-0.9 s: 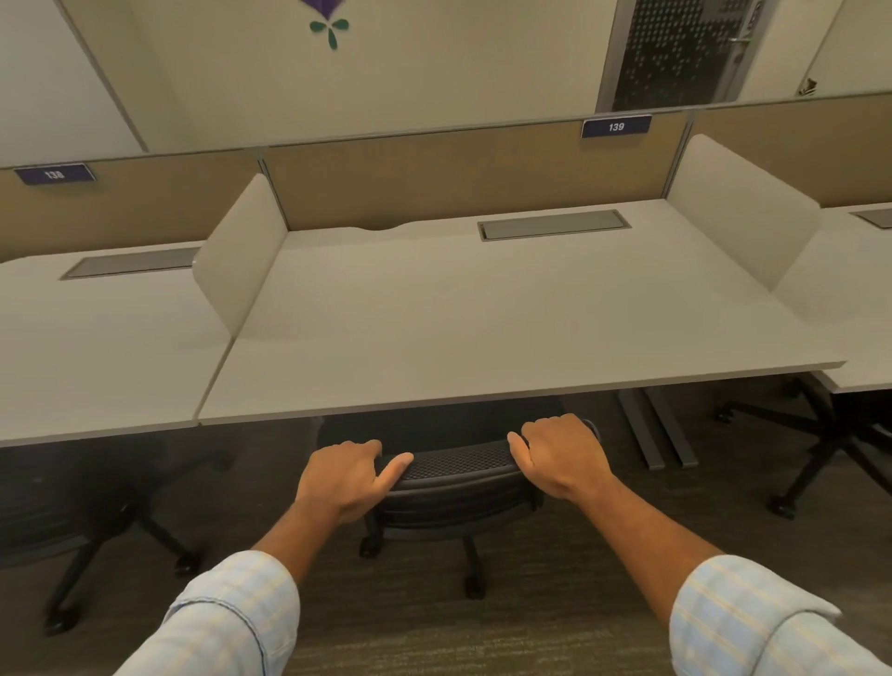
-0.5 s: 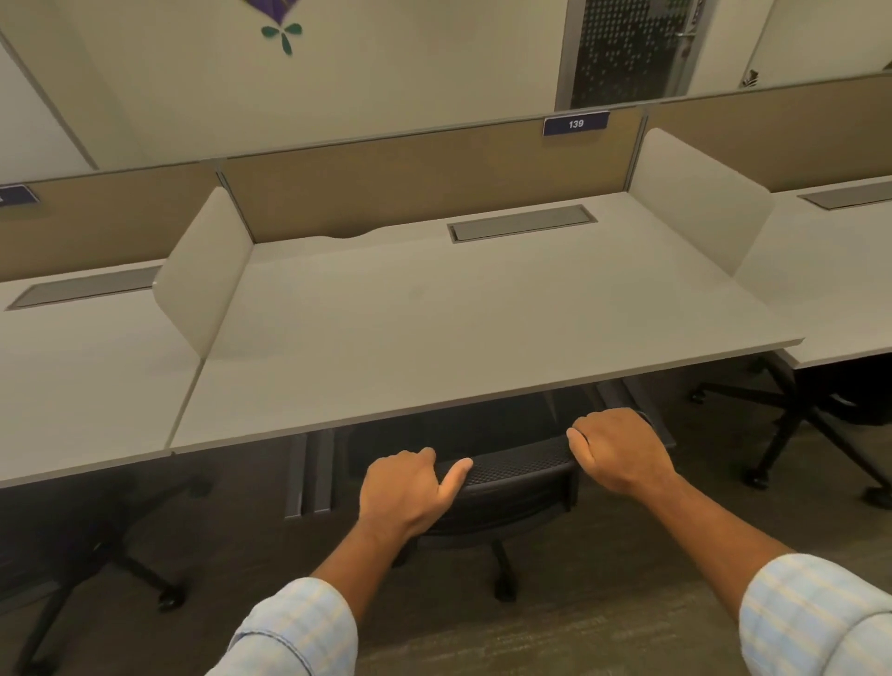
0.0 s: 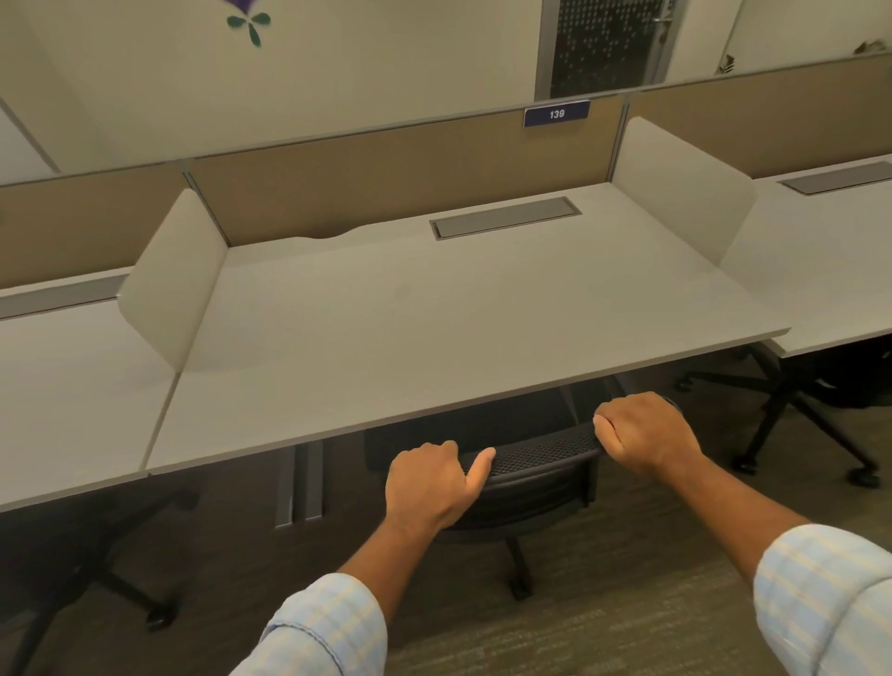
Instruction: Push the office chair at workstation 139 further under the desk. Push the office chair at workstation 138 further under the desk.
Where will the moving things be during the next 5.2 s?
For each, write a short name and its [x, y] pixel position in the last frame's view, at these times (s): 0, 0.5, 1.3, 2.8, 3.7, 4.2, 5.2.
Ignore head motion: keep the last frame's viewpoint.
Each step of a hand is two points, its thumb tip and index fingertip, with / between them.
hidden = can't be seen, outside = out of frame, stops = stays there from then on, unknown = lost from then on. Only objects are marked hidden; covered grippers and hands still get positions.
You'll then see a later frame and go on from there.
black mesh office chair: [519, 485] [541, 451] [547, 423] [524, 437] stops
left hand: [491, 450]/[449, 482] [507, 417]/[469, 447] [494, 387]/[466, 415] [455, 437]/[404, 389] [36, 580]/outside outside outside
right hand: [598, 413]/[617, 438] [605, 384]/[628, 410] [596, 361]/[614, 383] [493, 406]/[502, 350] [108, 542]/[132, 466] outside/[2, 446] outside

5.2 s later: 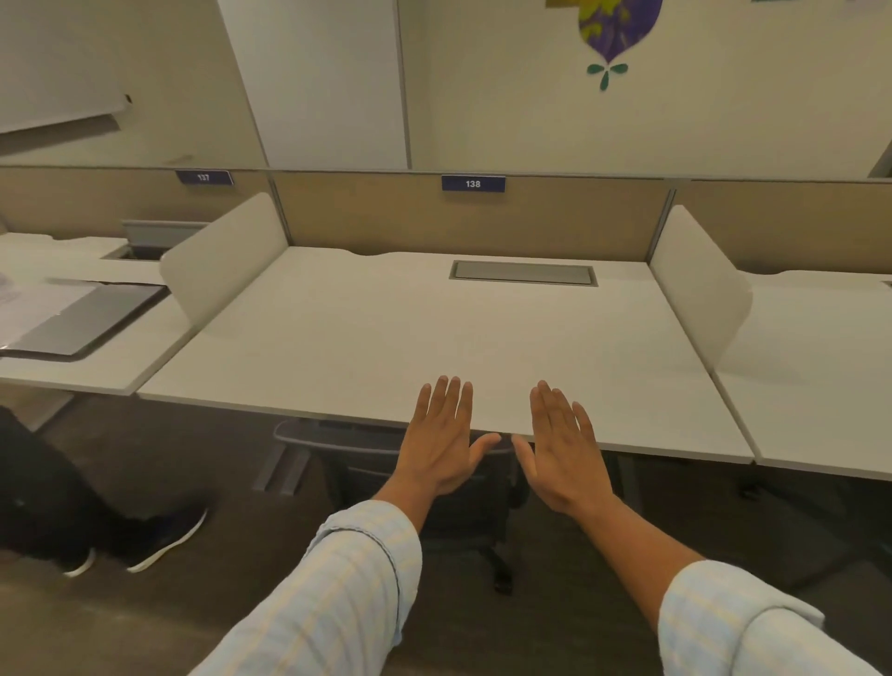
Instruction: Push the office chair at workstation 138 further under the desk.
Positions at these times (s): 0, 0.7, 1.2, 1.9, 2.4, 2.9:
black mesh office chair: [418, 495] [420, 502] [425, 505] [446, 496] [450, 495] [433, 493]
left hand: [495, 435]/[465, 383] [363, 422]/[344, 426] [361, 432]/[325, 458] [373, 411]/[342, 432] [379, 413]/[350, 435] [389, 406]/[375, 411]
right hand: [517, 437]/[538, 390] [442, 427]/[462, 416] [447, 432]/[464, 470] [471, 419]/[476, 439] [475, 419]/[480, 439] [463, 410]/[476, 416]

